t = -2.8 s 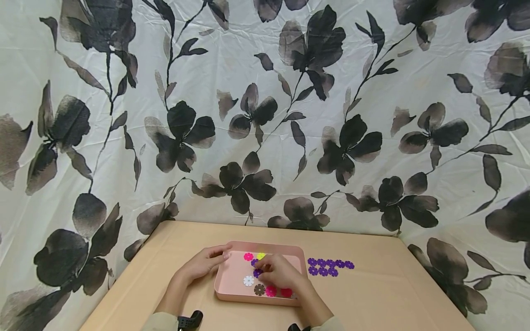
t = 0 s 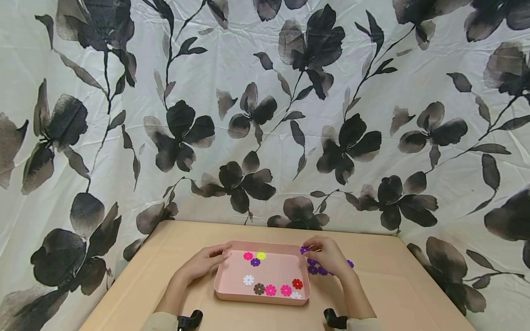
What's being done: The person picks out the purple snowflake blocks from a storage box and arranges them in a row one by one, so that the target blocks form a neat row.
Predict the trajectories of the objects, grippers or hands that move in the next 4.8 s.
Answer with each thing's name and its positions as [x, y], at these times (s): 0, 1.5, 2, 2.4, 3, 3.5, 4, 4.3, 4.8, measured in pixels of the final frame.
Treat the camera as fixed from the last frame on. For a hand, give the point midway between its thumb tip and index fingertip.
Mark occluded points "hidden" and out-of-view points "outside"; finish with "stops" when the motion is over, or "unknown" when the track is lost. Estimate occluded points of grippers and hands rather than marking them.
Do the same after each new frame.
purple snowflake block: [304, 249] [338, 261] [342, 267] [344, 270] stops
right hand: [303, 252] [337, 263] [343, 269] [344, 273] [342, 274] [343, 273] [334, 252] [320, 246] [298, 245]

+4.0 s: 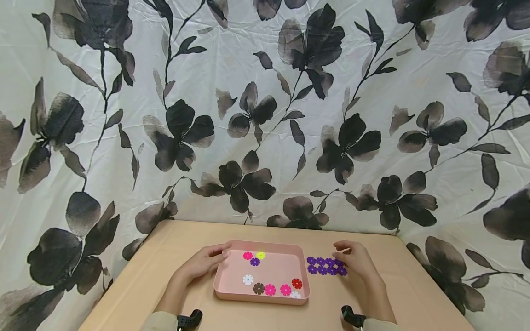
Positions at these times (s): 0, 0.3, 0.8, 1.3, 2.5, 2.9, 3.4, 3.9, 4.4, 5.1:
purple snowflake block: [254, 261] [254, 261] [254, 261] [254, 261] [254, 261] [255, 263] [255, 265] [258, 270] [258, 272] [269, 263]
right hand: [333, 251] [319, 245] [297, 245] [278, 249] [249, 265] [249, 268] [250, 271] [254, 273] [254, 275] [265, 266]

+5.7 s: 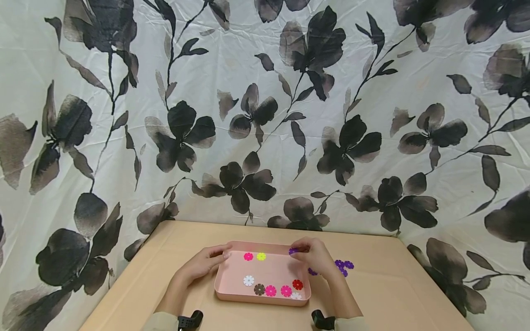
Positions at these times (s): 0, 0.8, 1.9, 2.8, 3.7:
purple snowflake block: [293, 251] [319, 248] [347, 261] [352, 271] [352, 272]
right hand: [291, 252] [318, 249] [346, 264] [353, 275] [354, 276]

